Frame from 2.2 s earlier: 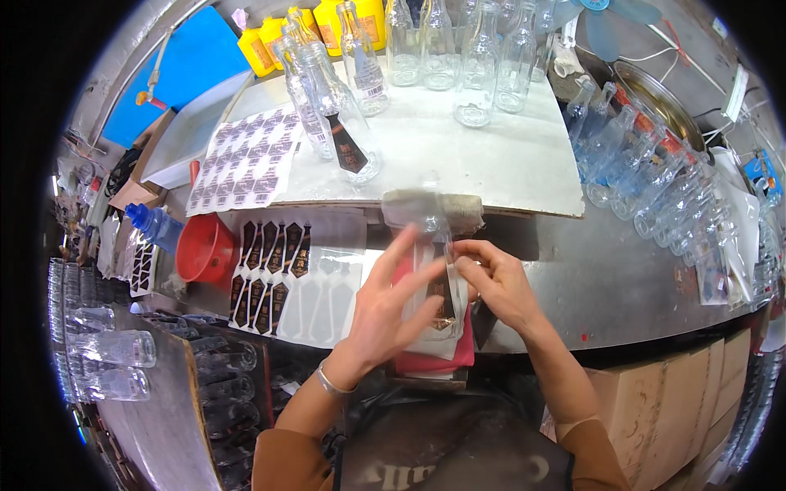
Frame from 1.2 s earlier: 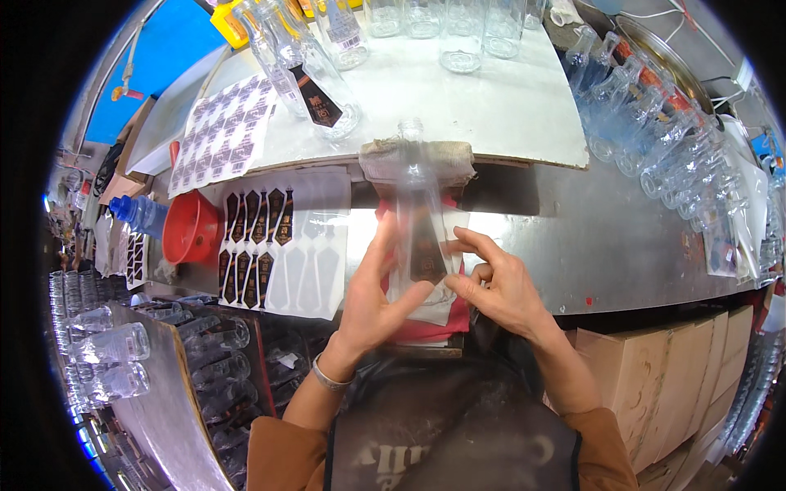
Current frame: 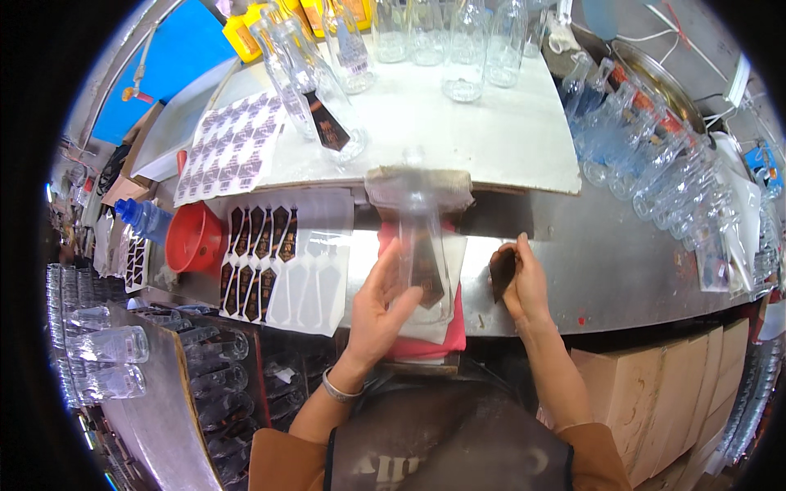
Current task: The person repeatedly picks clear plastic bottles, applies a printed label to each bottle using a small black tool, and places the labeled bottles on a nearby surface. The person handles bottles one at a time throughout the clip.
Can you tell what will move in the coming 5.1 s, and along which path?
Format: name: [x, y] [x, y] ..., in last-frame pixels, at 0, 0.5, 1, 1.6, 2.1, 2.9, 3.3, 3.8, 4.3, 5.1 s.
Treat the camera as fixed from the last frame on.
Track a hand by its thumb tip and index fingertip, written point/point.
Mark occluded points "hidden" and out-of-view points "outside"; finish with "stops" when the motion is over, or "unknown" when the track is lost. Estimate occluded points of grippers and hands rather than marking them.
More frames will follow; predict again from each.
small black scraper: [501, 273] [436, 189] [469, 203] [462, 288] [462, 290] [475, 297] [477, 290] [448, 174] [425, 288] [447, 219]
left hand: [417, 292]/[394, 240] [423, 295]/[396, 242] [390, 203]/[404, 214] [398, 203]/[421, 216] [406, 215]/[422, 219] [400, 211]/[424, 218] [400, 211]/[428, 218] [410, 216]/[433, 217] [381, 210]/[420, 215] [383, 223]/[410, 215]
right hand: [512, 235]/[496, 240] [439, 197]/[425, 173] [468, 212]/[459, 189] [450, 239]/[428, 201] [450, 243]/[426, 201] [461, 246]/[431, 205] [468, 226]/[455, 198] [453, 173]/[443, 150] [441, 283]/[426, 272] [450, 228]/[442, 206]

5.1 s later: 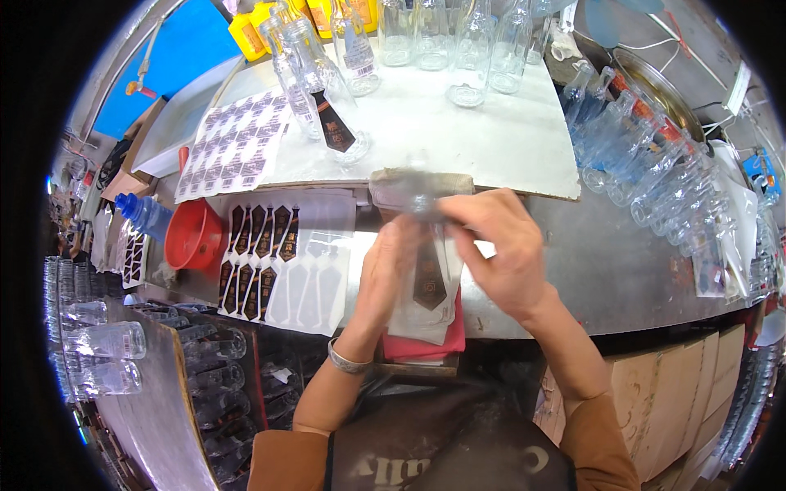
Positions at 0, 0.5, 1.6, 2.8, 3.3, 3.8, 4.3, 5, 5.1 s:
small black scraper: [452, 221] [441, 209] [480, 262] [490, 230] [466, 278] [466, 278] [469, 261] [431, 267] [418, 330]
left hand: [386, 224]/[413, 216] [364, 259]/[372, 235] [416, 284]/[397, 240] [420, 205]/[414, 219] [411, 203]/[422, 221] [402, 205]/[422, 218] [393, 208]/[414, 213] [434, 335]/[387, 252] [432, 334]/[385, 258]
right hand: [454, 230]/[447, 208] [444, 244]/[431, 229] [494, 263]/[494, 236] [507, 212]/[488, 200] [430, 213]/[432, 233] [427, 213]/[429, 235] [457, 201]/[446, 224] [435, 270]/[424, 252] [433, 326]/[420, 313]

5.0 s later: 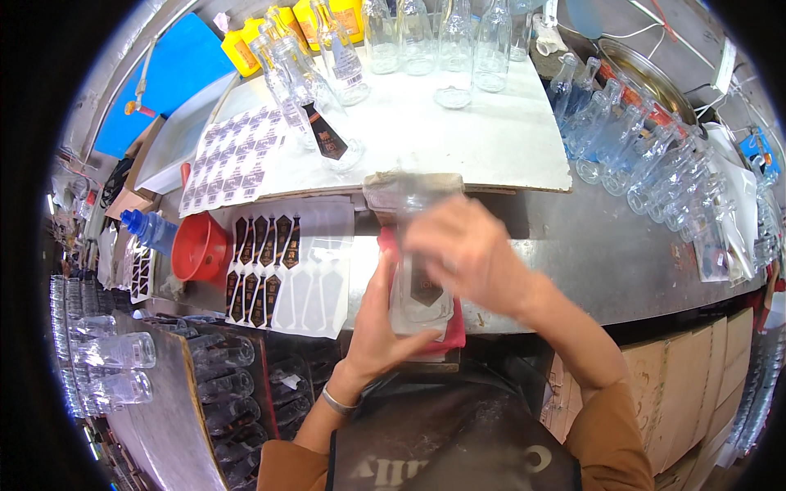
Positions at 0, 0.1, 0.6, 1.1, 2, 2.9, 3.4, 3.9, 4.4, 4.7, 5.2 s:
clear bottle with black tie label: [419, 264] [416, 260] [417, 256] [430, 247] [431, 253] [420, 255] [422, 255] [420, 250] [423, 251] [421, 249] [422, 256]
small black scraper: [424, 264] [415, 326] [464, 317] [479, 353] [509, 327] [475, 346] [468, 319] [453, 325] [486, 273] [479, 272] [449, 230]
clear barcode label: hidden hidden hidden [220, 198] [225, 191] [421, 266] [418, 264] [413, 267] [420, 268] [423, 265] [415, 268]
left hand: [434, 332]/[384, 253] [432, 332]/[382, 259] [442, 320]/[388, 247] [429, 322]/[396, 267] [262, 205]/[257, 194] [418, 294]/[426, 254] [401, 270]/[407, 232] [411, 278]/[415, 238] [414, 278]/[415, 237] stops
right hand: [428, 268]/[416, 250] [430, 322]/[415, 309] [481, 304]/[465, 296] [459, 302]/[460, 279] [494, 292]/[495, 271] [448, 318]/[451, 273] [446, 265]/[444, 244] [430, 279]/[440, 242] [502, 240]/[478, 247] [488, 252]/[473, 247] [456, 231]/[448, 206]

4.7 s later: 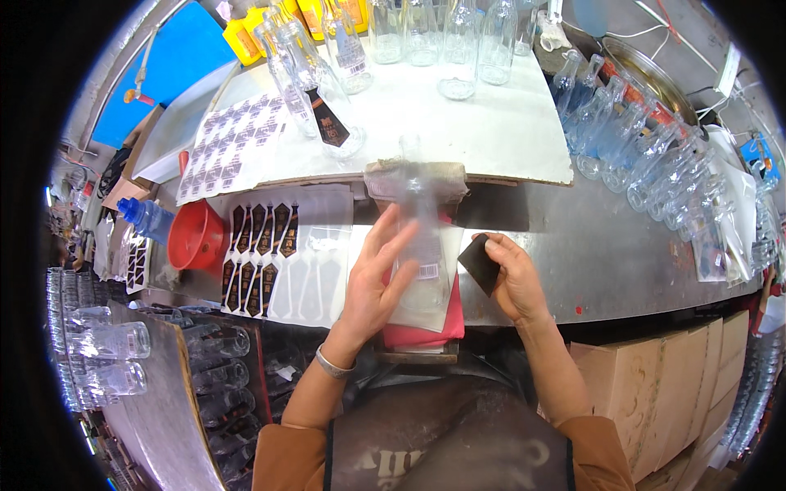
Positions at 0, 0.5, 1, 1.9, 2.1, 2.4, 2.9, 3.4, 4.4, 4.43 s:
clear bottle with black tie label: [421, 239] [422, 246] [426, 241] [420, 242] [417, 246] [427, 249] [425, 239] [440, 149] hidden hidden
small black scraper: [479, 263] [450, 219] [415, 256] [466, 216] [449, 316] [406, 212] [491, 178] [491, 151] [355, 80] [358, 80]
clear barcode label: [425, 252] [423, 254] [421, 252] [418, 250] [415, 253] [428, 254] [428, 249] [430, 168] hidden hidden
left hand: [414, 265]/[416, 224] [417, 265]/[416, 221] [436, 308]/[387, 244] [410, 312]/[367, 245] [410, 316]/[368, 249] [427, 312]/[375, 245] [400, 213]/[405, 203] [377, 267]/[372, 222] [400, 268]/[393, 237] [401, 269]/[394, 238]
right hand: [489, 243]/[473, 238] [458, 220]/[450, 195] [429, 285]/[415, 267] [457, 250]/[450, 233] [458, 309]/[446, 291] [423, 216]/[422, 200] [491, 152]/[475, 150] [424, 77]/[442, 70] [280, 53]/[320, 30] [285, 53]/[321, 33]

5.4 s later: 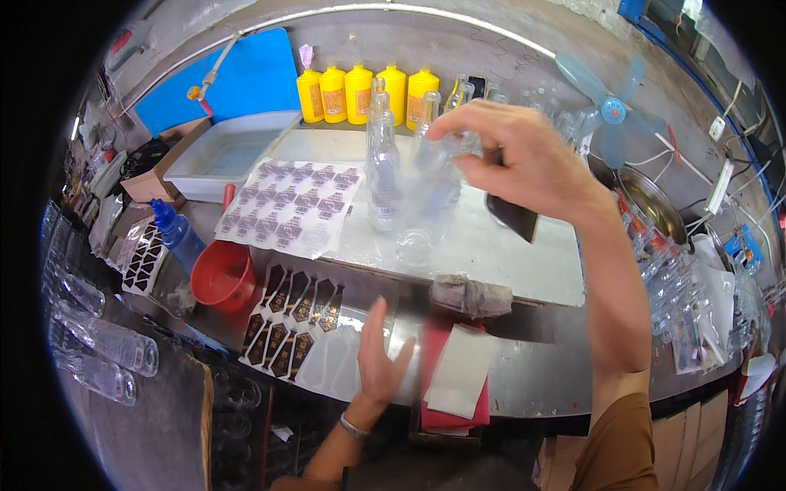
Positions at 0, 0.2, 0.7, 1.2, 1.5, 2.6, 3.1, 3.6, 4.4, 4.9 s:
clear bottle with black tie label: [430, 211] [467, 298] [467, 357] [469, 356] [469, 356] [465, 356] [459, 351] stops
small black scraper: [512, 216] [558, 272] [512, 323] [520, 335] [543, 371] [516, 423] [494, 421] [495, 414] [519, 357] [504, 316]
clear barcode label: hidden hidden hidden [294, 234] [294, 234] [480, 362] [470, 362] [471, 368] [472, 368] [475, 361]
left hand: [413, 339]/[385, 303] [432, 350]/[400, 309] [446, 406]/[449, 370] [401, 351]/[369, 307] [311, 265]/[293, 239] [458, 402]/[470, 370] [459, 380]/[466, 348] [457, 374]/[463, 342] [462, 407]/[450, 350] [449, 410]/[441, 352]
right hand: [467, 157]/[434, 133] [510, 214]/[480, 185] [487, 288]/[478, 272] [509, 296]/[507, 271] [536, 329]/[531, 315] [504, 378]/[499, 366] [472, 376]/[479, 345] [475, 367]/[475, 343] [542, 331]/[520, 337] [509, 319]/[507, 305]

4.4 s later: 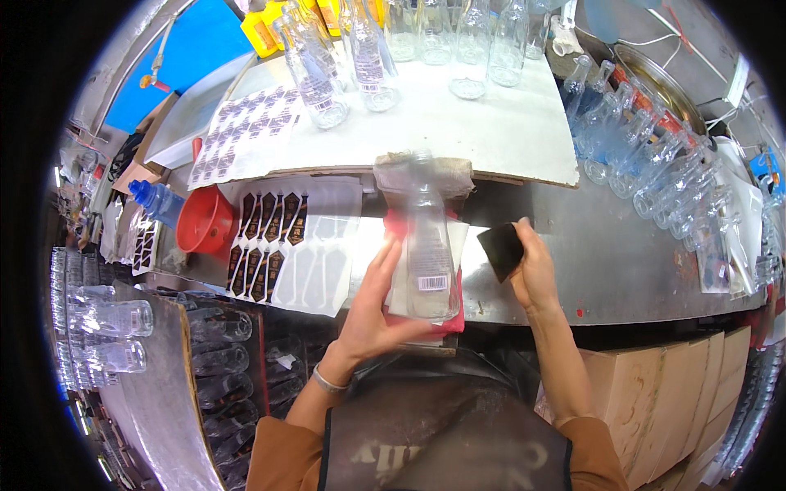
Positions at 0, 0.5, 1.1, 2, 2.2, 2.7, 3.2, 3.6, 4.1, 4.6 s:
clear bottle with black tie label: [429, 245] [428, 240] [423, 241] [424, 244] [427, 246] [457, 255] [420, 52] [407, 45] [414, 27] [414, 27]
plain clear bottle: [473, 49] [473, 49] [473, 49] [473, 49] [473, 49] [473, 49] [473, 49] [473, 49] [483, 48] [440, 241]
small black scraper: [500, 249] [456, 194] [436, 282] [419, 231] [451, 228] [492, 275] [452, 36] [434, 25] [504, 50] [499, 181]
clear barcode label: [431, 263] [438, 255] [435, 246] [424, 260] [426, 256] [453, 264] [414, 65] [406, 57] [414, 37] [414, 37]
left hand: [427, 313]/[402, 243] [420, 317]/[390, 246] [430, 314]/[378, 239] [418, 313]/[400, 244] [398, 247]/[384, 206] [457, 299]/[426, 222] [187, 397]/outside [192, 338]/[225, 419] [209, 446]/outside [397, 337]/[372, 223]
right hand: [525, 216]/[499, 225] [464, 198]/[456, 179] [445, 288]/[438, 264] [431, 230]/[423, 200] [450, 240]/[438, 224] [452, 219]/[453, 198] outside outside [488, 3]/outside [457, 108]/[442, 105]

